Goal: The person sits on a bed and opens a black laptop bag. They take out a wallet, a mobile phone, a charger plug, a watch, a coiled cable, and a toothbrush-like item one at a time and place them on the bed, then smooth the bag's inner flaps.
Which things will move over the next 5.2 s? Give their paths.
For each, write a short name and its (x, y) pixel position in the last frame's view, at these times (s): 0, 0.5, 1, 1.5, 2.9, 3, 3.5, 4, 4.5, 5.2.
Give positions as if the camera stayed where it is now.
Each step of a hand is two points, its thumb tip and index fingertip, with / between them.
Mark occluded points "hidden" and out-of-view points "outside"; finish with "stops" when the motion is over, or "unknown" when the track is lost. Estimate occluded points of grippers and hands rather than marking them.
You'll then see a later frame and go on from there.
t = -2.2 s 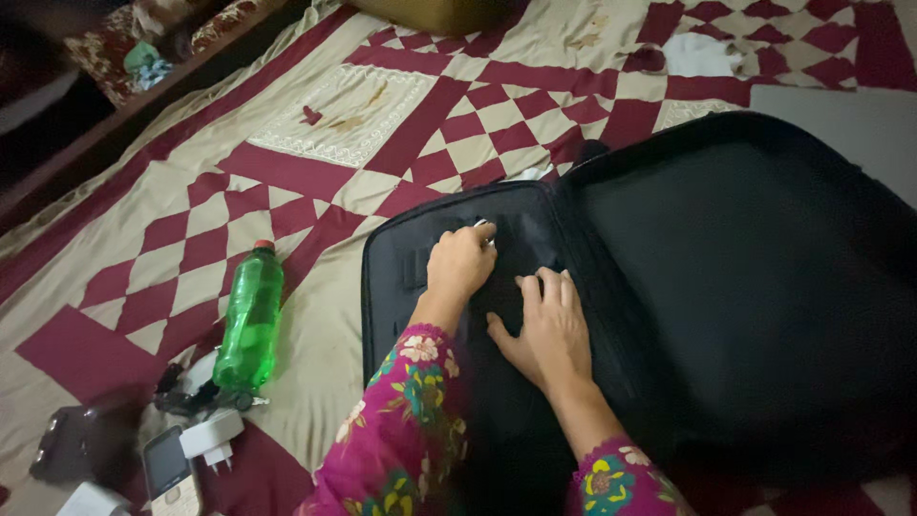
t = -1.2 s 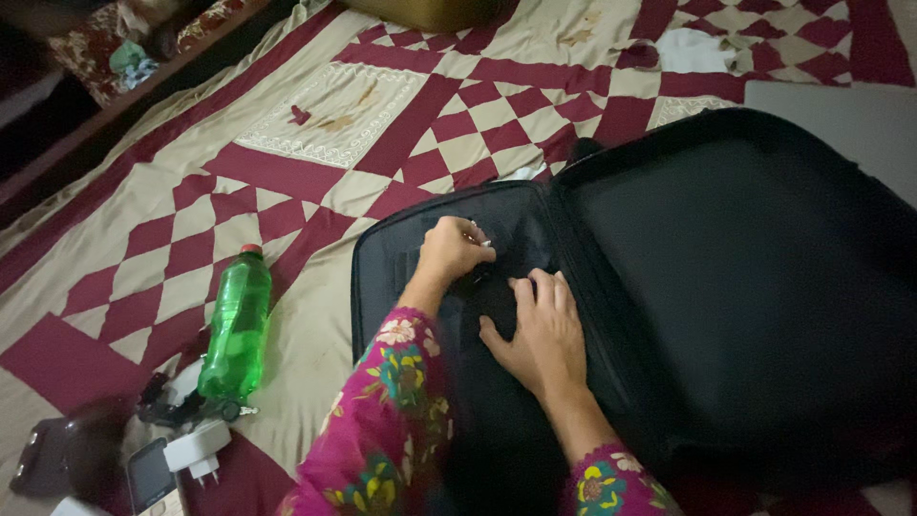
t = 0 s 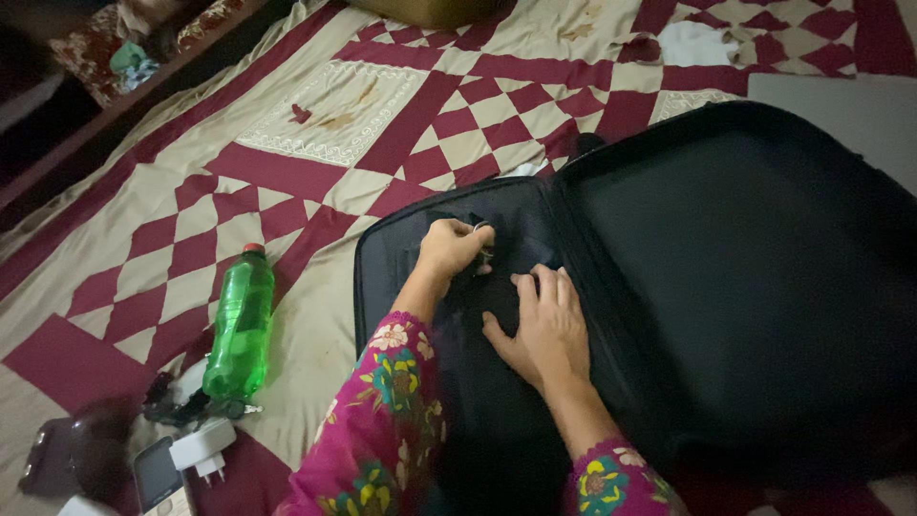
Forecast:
wristwatch with black strap: (484, 241) (479, 256) (459, 270) (402, 287) (301, 368) (301, 370) (297, 385) (279, 412) stops
left hand: (486, 236)/(479, 244) (476, 255)/(467, 249) (452, 265)/(450, 259) (398, 289)/(403, 272) (292, 375)/(301, 367) (294, 375)/(299, 366) (286, 375)/(292, 369) (299, 368)/(305, 356) (336, 355)/(338, 339) (437, 328)/(434, 309)
right hand: (489, 317)/(519, 276) (491, 304)/(519, 272) (482, 272)/(482, 261) (424, 287)/(429, 271) (320, 369)/(323, 351) (319, 371)/(322, 353) (312, 373)/(327, 351) (323, 370)/(331, 348) (362, 352)/(366, 331) (476, 329)/(470, 313)

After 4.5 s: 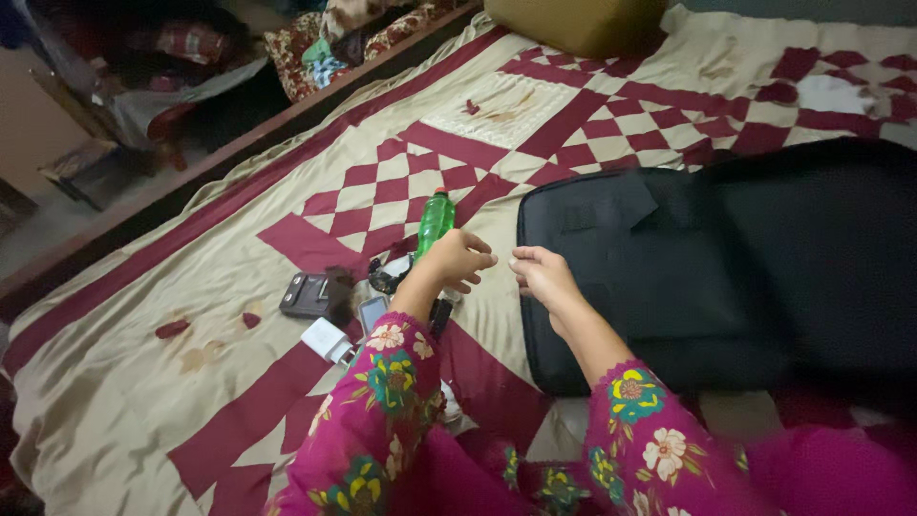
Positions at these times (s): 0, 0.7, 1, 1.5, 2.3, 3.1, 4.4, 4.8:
coiled white cable: (624, 202) (624, 202) (624, 202) (624, 202) (624, 202) hidden (602, 213) (600, 219)
left hand: (494, 261)/(489, 256) (570, 259)/(564, 250) (584, 255)/(585, 242) (619, 257)/(636, 238) (594, 240)/(593, 236) (618, 222)/(607, 211) (599, 229)/(582, 233) (583, 229)/(570, 240)
right hand: (514, 263)/(512, 254) (605, 260)/(598, 253) (630, 262)/(622, 256) (652, 250)/(644, 242) (645, 244)/(640, 235) (660, 240)/(653, 231) (642, 260)/(643, 241) (627, 277)/(638, 245)

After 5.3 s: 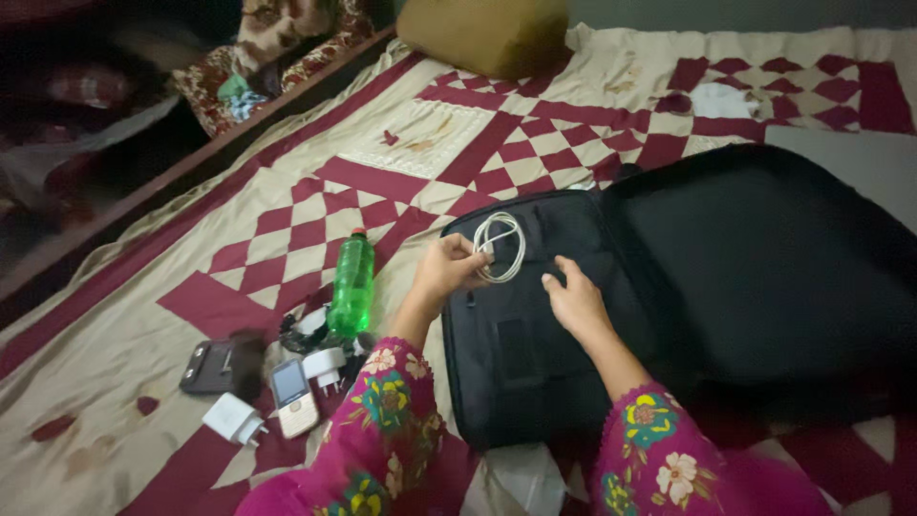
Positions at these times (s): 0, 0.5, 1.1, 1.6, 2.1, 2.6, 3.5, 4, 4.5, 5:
coiled white cable: (499, 247) (479, 258) (393, 281) (344, 307) (359, 320) (352, 304) (348, 303) (342, 308) stops
left hand: (489, 255)/(478, 258) (462, 264)/(454, 263) (378, 289)/(367, 288) (327, 316)/(318, 294) (344, 327)/(343, 305) (330, 306)/(335, 283) (330, 302)/(322, 277) (361, 288)/(352, 259) (416, 271)/(412, 241) (465, 271)/(460, 244)
right hand: (547, 276)/(559, 257) (520, 227)/(510, 240) (421, 257)/(422, 261) (375, 282)/(381, 292) (382, 301)/(389, 309) (379, 293)/(382, 294) (379, 288)/(381, 284) (402, 275)/(404, 272) (457, 264)/(452, 261) (500, 266)/(495, 262)

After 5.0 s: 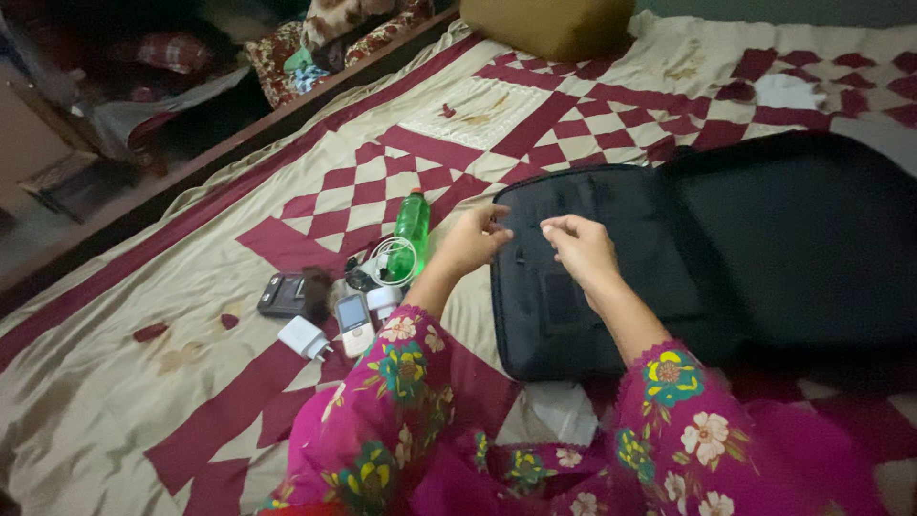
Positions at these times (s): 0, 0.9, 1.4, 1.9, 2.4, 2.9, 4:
left hand: (511, 235)/(509, 211) (561, 251)/(563, 232) (579, 238)/(583, 215) (583, 231)/(584, 220) (584, 228)/(570, 225) (582, 230)/(575, 232) (579, 212)/(577, 215)
right hand: (548, 229)/(542, 227) (620, 264)/(624, 251) (615, 259)/(627, 233) (613, 254)/(629, 225) (609, 259)/(643, 227) (610, 250)/(637, 222) (610, 254)/(634, 231)

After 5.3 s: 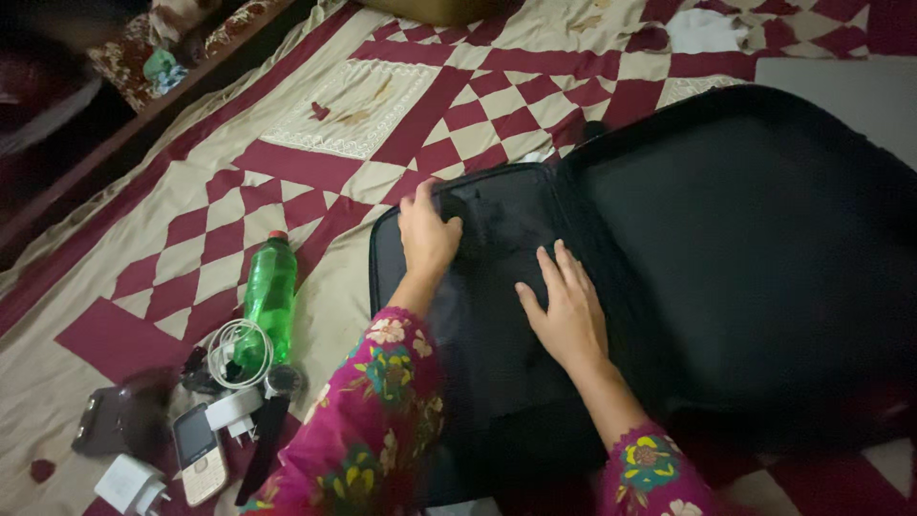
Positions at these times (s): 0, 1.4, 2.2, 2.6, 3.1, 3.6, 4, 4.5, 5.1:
black laptop bag: (616, 282) (616, 282) (616, 282) (616, 282) (616, 282) (615, 282) (609, 265) (593, 241) (600, 233)
left hand: (452, 221)/(431, 179) (512, 251)/(497, 233) (486, 325)/(472, 271) (482, 362)/(473, 307) (569, 446)/(565, 319) (579, 465)/(581, 331) (591, 444)/(583, 312) (599, 400)/(582, 280) (606, 404)/(596, 292)
right hand: (519, 284)/(543, 246) (510, 295)/(511, 257) (488, 349)/(510, 285) (504, 365)/(526, 310) (598, 413)/(648, 315) (606, 414)/(666, 324) (608, 391)/(657, 302) (615, 351)/(647, 275) (617, 338)/(660, 270)

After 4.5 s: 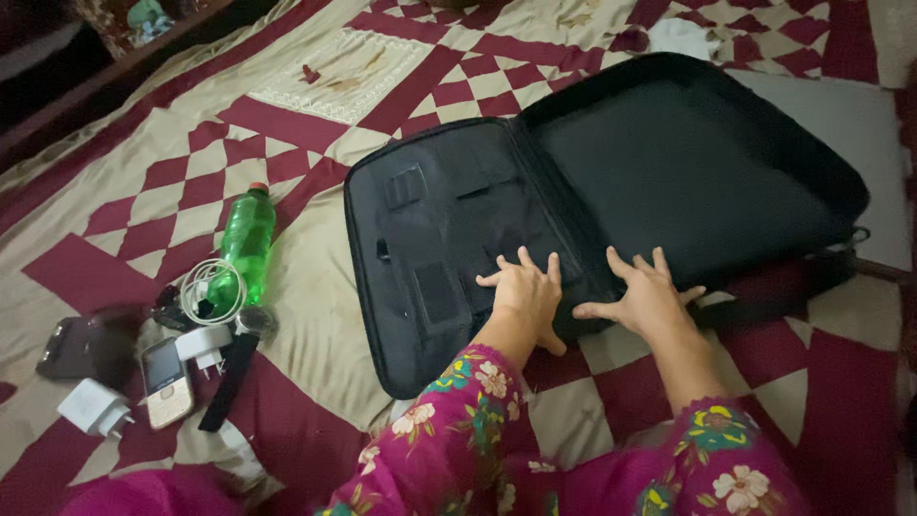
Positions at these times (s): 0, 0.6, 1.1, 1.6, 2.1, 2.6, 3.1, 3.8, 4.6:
black laptop bag: (566, 215) (572, 209) (564, 204) (573, 219) (570, 214) (589, 205) (629, 184) (633, 194) (636, 200)
left hand: (557, 361)/(553, 249) (563, 364)/(564, 262) (507, 348)/(500, 296) (415, 321)/(418, 309) (404, 385)/(409, 353) (438, 393)/(444, 362) (553, 412)/(551, 381) (515, 350)/(503, 331) (519, 336)/(519, 291)
right hand: (576, 321)/(613, 255) (579, 309)/(625, 249) (558, 313)/(578, 248) (482, 332)/(496, 277) (533, 329)/(493, 276) (568, 325)/(519, 274) (667, 297)/(614, 250) (651, 312)/(613, 254) (555, 331)/(576, 317)

